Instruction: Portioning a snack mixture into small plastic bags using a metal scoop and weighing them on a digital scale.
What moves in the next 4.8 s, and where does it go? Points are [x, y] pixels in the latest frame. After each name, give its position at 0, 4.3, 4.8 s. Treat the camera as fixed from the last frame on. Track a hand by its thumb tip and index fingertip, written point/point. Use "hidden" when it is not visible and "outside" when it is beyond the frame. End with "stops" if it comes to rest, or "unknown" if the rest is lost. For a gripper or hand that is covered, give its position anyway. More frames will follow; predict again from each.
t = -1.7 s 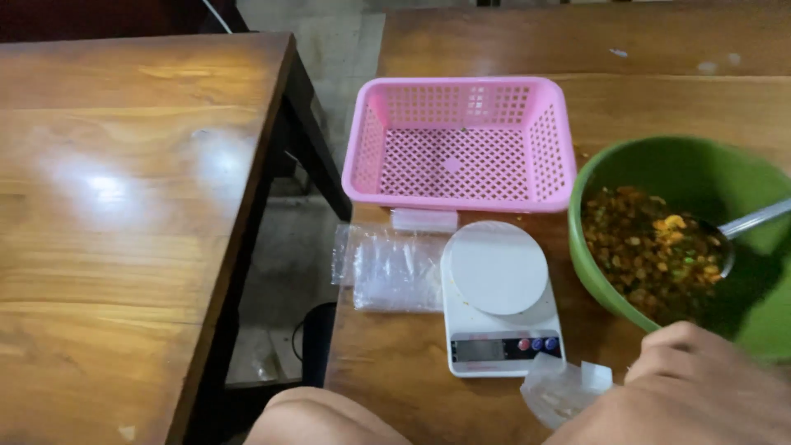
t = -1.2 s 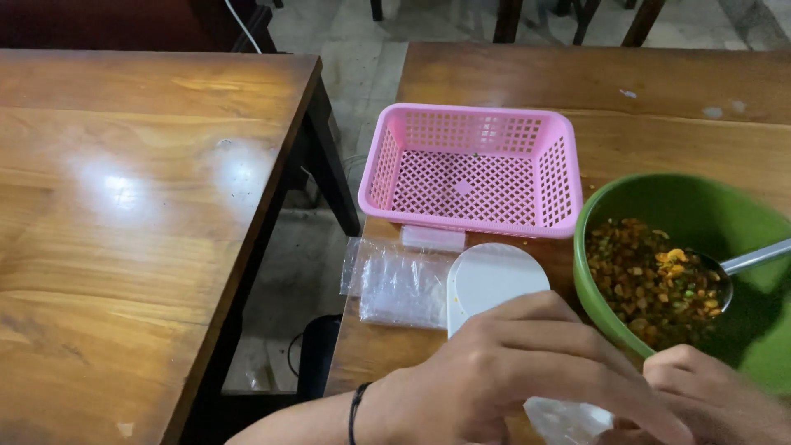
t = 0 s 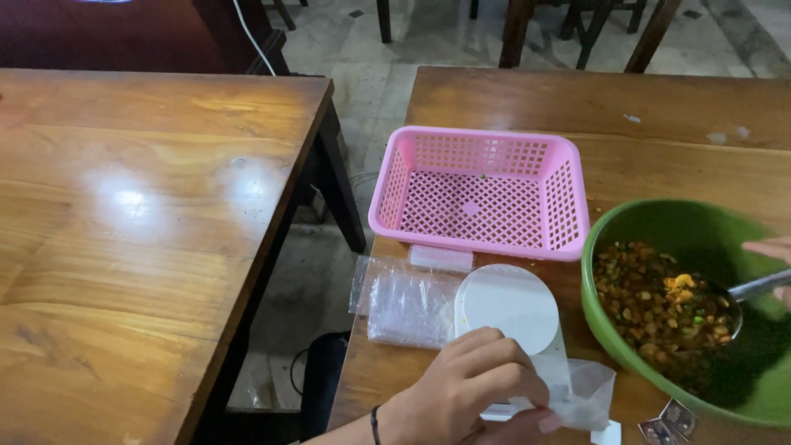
small clear plastic bag: [571, 396] [542, 316] [534, 324]
left hand: [560, 412]/[540, 400] [527, 334]/[526, 331] [508, 328]/[506, 330]

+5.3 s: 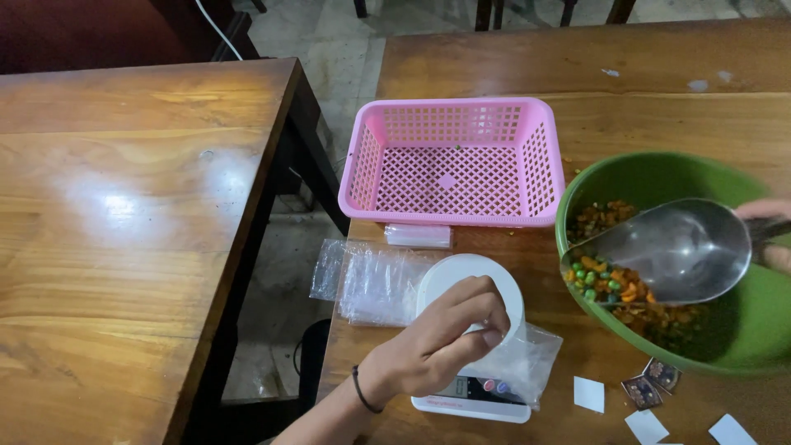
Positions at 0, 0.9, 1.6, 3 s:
small clear plastic bag: [519, 361] [518, 377] [526, 338] [467, 292]
metal scoop: [677, 251] [613, 315] [588, 271] [550, 229]
left hand: [492, 331]/[493, 341] [524, 340]/[540, 338] [514, 326]/[500, 248] [497, 286]/[468, 207]
right hand: [745, 255]/[729, 222] [686, 295]/[658, 256] [652, 228]/[627, 203] [587, 204]/[616, 139]

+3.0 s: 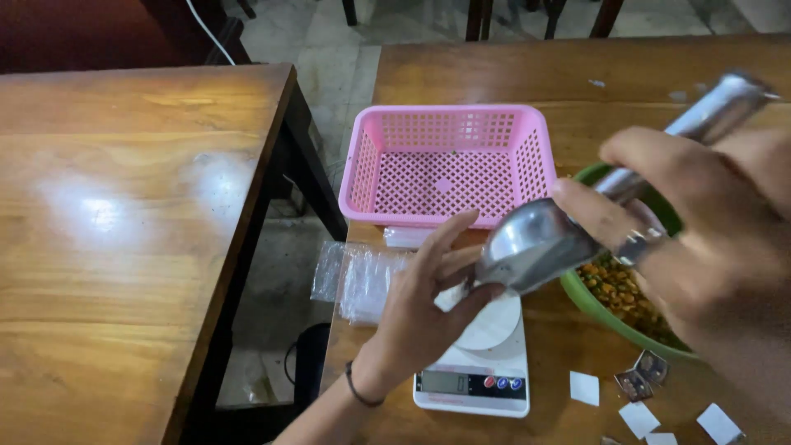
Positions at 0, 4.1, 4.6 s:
small clear plastic bag: [470, 299] [470, 278] [493, 294]
metal scoop: [550, 239] [688, 294] [695, 287]
left hand: [498, 294]/[471, 218] [470, 263]/[468, 260] [508, 308]/[503, 301]
right hand: [584, 215]/[610, 156] [685, 267]/[676, 244] [513, 358]/[542, 246]

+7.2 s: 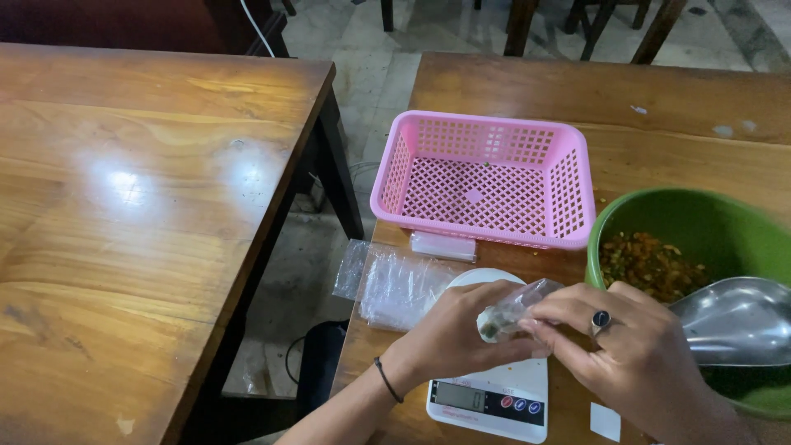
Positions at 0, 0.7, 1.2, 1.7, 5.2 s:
small clear plastic bag: [515, 310] [514, 305] [517, 332] [514, 372] [530, 303]
metal scoop: [739, 321] [739, 321] [739, 321] [739, 321] [685, 254]
left hand: [542, 352]/[535, 310] [531, 353]/[519, 268] [513, 337]/[501, 337] [529, 364]/[510, 349] [536, 334]/[529, 298]
right hand: [527, 327]/[531, 314] [546, 315]/[541, 307] [545, 338]/[540, 323] [553, 389]/[551, 386] [736, 216]/[731, 208]

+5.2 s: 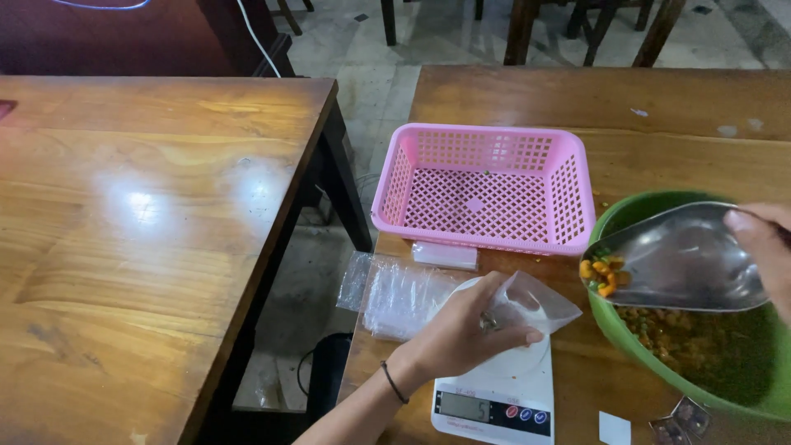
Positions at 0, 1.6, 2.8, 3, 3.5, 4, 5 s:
small clear plastic bag: [529, 309] [511, 289] [549, 343] [549, 352] [539, 327] [512, 291] [518, 307]
metal scoop: [690, 257] [704, 279] [695, 273] [669, 283] [682, 272] [723, 281] [696, 310]
left hand: [535, 340]/[529, 304] [523, 322]/[510, 272] [532, 380]/[548, 313] [535, 389]/[552, 321] [529, 360]/[542, 295] [512, 324]/[501, 264] [513, 336]/[522, 275]
right hand: [738, 217]/[734, 209] [732, 238]/[733, 247] [758, 218]/[739, 221] [729, 231]/[715, 220] [732, 257]/[726, 204] [755, 248]/[760, 232] [719, 269]/[717, 285]

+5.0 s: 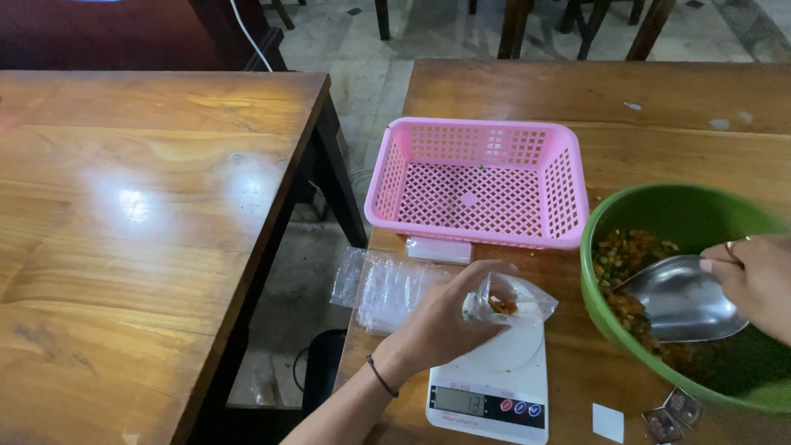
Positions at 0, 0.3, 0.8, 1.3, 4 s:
metal scoop: [686, 299] [667, 321] [672, 310] [688, 310] [688, 310]
green bowl of snack mix: [697, 298] [685, 320] [685, 328] stops
left hand: [505, 329]/[513, 268] [506, 331]/[508, 273] [519, 339]/[496, 250] [526, 333]/[521, 321] [528, 332]/[530, 306]
right hand: [709, 258]/[707, 275] [681, 284]/[677, 281] [688, 274]/[691, 260] [590, 322]/[575, 267] outside/[414, 430]

